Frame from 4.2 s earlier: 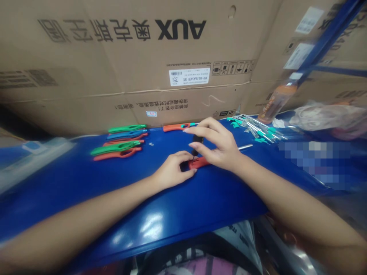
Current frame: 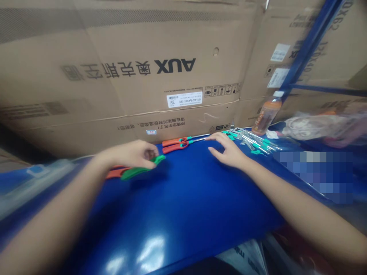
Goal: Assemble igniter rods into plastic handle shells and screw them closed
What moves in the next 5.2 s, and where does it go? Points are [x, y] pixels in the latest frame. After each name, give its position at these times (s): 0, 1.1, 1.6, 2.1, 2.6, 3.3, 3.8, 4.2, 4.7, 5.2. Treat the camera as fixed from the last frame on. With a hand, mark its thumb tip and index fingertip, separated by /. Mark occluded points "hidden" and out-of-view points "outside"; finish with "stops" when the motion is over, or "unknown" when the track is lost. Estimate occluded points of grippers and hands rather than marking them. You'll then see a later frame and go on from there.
green handle shell half: hidden [201, 168] [198, 179] [201, 176] [200, 178] [199, 172] [198, 172] [196, 171] [197, 170] [193, 169]
green handle shell half: hidden [198, 160] [193, 166] [196, 161] [196, 164] [194, 160] stops
metal igniter rod with wires: hidden hidden hidden hidden hidden hidden hidden [246, 130] [243, 134] [234, 133]
right hand: [212, 147]/[208, 140] [208, 154]/[210, 156] [209, 161]/[215, 163] [209, 168]/[212, 165] [209, 169]/[207, 168] [250, 139]/[250, 139] [248, 140]/[248, 139] [246, 133]/[247, 131] [244, 138]/[242, 135] [229, 133]/[231, 139]

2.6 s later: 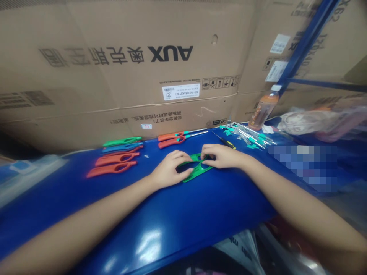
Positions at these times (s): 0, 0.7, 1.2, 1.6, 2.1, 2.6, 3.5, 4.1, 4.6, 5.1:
green handle shell half: [196, 173] [195, 167] [195, 166] [193, 165] [193, 164] [189, 163] [186, 165] stops
green handle shell half: [193, 158] [185, 152] stops
metal igniter rod with wires: hidden hidden hidden [242, 124] [240, 129] [231, 127] [209, 151] [207, 156] [206, 159] [203, 162]
left hand: [192, 169]/[195, 163] [190, 165]/[192, 162] [192, 170]/[193, 165] [189, 167]/[191, 162] [189, 167]/[190, 162] [184, 167]/[187, 163] [183, 157]/[181, 157] [183, 158]/[186, 156] [181, 156]/[186, 154] [179, 160]/[183, 159]
right hand: [205, 163]/[203, 162] [246, 134]/[246, 133] [244, 134]/[244, 133] [243, 128]/[243, 126] [240, 133]/[239, 130] [225, 128]/[228, 133] [203, 155]/[197, 153] [199, 158]/[197, 158] [203, 162]/[197, 161] [203, 163]/[199, 162]

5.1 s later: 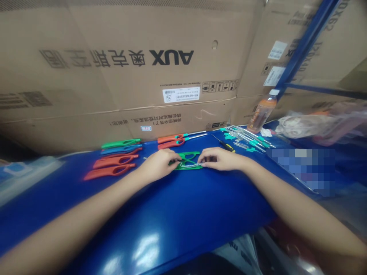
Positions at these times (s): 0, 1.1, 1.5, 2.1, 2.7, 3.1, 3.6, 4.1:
metal igniter rod with wires: [203, 164] [203, 168] [202, 167] [200, 168] [210, 165] [216, 163] [226, 160] [226, 160]
right hand: [203, 165]/[198, 165] [204, 168]/[201, 169] [202, 167]/[201, 169] [203, 167]/[203, 169] [196, 169]/[189, 166] [193, 170]/[191, 168] [191, 168]/[191, 167] [194, 170]/[188, 167]

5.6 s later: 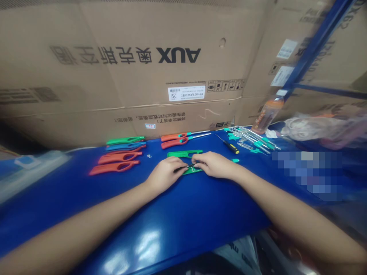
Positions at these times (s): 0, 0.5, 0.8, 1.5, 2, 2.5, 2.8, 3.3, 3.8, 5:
metal igniter rod with wires: [233, 160] [236, 162] [235, 162] [235, 161] [234, 160] [219, 165] [210, 168] [204, 167] [207, 165] [213, 162]
left hand: [188, 170]/[189, 168] [188, 170]/[189, 166] [188, 170]/[191, 168] [188, 173]/[190, 173] [190, 177]/[192, 170] [188, 174]/[192, 170] [187, 172]/[191, 167] [187, 172]/[191, 163] [185, 172]/[192, 162] [188, 170]/[191, 167]
right hand: [196, 166]/[196, 168] [197, 166]/[197, 168] [197, 167]/[197, 170] [197, 168]/[196, 170] [198, 167]/[199, 170] [197, 170]/[196, 169] [203, 165]/[197, 161] [203, 172]/[200, 173] [207, 165]/[207, 166] [207, 142]/[209, 142]

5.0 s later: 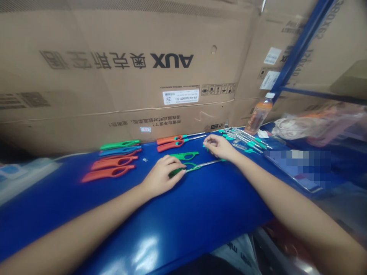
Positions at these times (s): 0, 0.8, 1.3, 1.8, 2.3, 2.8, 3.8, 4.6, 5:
green handle shell half: [183, 170] [183, 170] [184, 170] [184, 169] [182, 170] [183, 171] [182, 178] stops
small teal plastic trigger: [206, 146] [203, 152] [204, 148] [207, 151] [197, 157] [193, 163] [188, 172] stops
left hand: [185, 172]/[188, 169] [183, 175]/[185, 175] [184, 176]/[187, 177] [181, 168]/[183, 169] [181, 169]/[183, 168] [180, 171]/[184, 169] stops
right hand: [203, 144]/[204, 144] [208, 153]/[203, 152] [206, 151]/[204, 147] [207, 145]/[211, 149] [200, 157]/[202, 158] [195, 165]/[197, 164] [195, 173]/[196, 177] stops

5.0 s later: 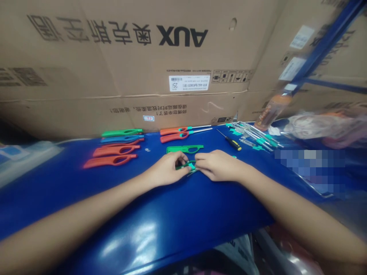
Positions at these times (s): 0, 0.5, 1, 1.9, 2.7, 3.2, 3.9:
small translucent lighter insert: hidden hidden hidden hidden hidden [244, 139] [192, 156]
left hand: [191, 168]/[189, 164] [190, 167]/[189, 162] [190, 165]/[191, 159] [186, 166]/[188, 160] [189, 165]/[192, 157] [189, 167]/[195, 157] [192, 166]/[194, 149]
right hand: [200, 169]/[202, 172] [203, 165]/[197, 158] [204, 167]/[198, 161] [201, 171]/[196, 172] [239, 135]/[235, 133] [247, 145]/[240, 140] [193, 158]/[191, 154]

